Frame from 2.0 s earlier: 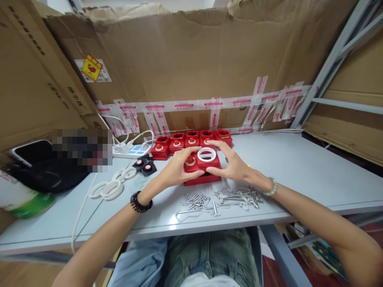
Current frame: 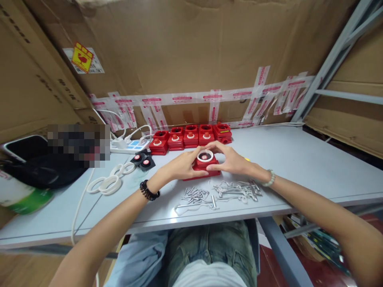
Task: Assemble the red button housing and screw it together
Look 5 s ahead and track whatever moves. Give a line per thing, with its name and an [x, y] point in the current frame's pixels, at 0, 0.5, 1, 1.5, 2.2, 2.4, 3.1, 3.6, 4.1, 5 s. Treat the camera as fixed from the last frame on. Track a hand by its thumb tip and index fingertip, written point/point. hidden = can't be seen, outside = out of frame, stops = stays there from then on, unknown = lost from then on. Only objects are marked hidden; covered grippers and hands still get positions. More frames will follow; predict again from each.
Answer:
green and yellow screwdriver: [247, 159] [241, 159] [243, 126] [220, 168] [217, 167] [217, 167] [245, 135] [237, 132] stops
small silver screw: hidden hidden hidden hidden hidden [200, 192] [220, 152] [214, 148] stops
right hand: [207, 168]/[204, 150] [236, 166]/[236, 156] [233, 127]/[244, 125] [214, 164]/[221, 160] [212, 166]/[219, 162] [212, 165]/[219, 162] [237, 124]/[249, 130] [230, 122]/[240, 126] [230, 122]/[239, 126] [235, 126]/[241, 128]

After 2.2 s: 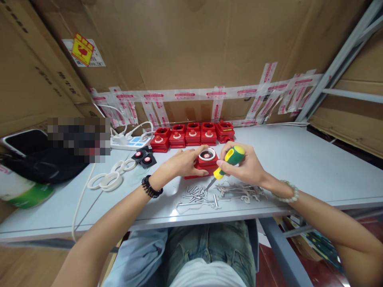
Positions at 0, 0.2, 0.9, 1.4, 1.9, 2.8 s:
green and yellow screwdriver: [223, 167] [223, 167] [252, 134] [242, 131] [241, 131] [241, 134]
small silver screw: hidden [203, 191] [224, 151] [218, 146] [216, 146] [215, 148]
right hand: [216, 165]/[223, 161] [216, 165]/[223, 161] [243, 122]/[255, 128] [235, 120]/[245, 125] [235, 120]/[244, 125] [239, 125]/[245, 127]

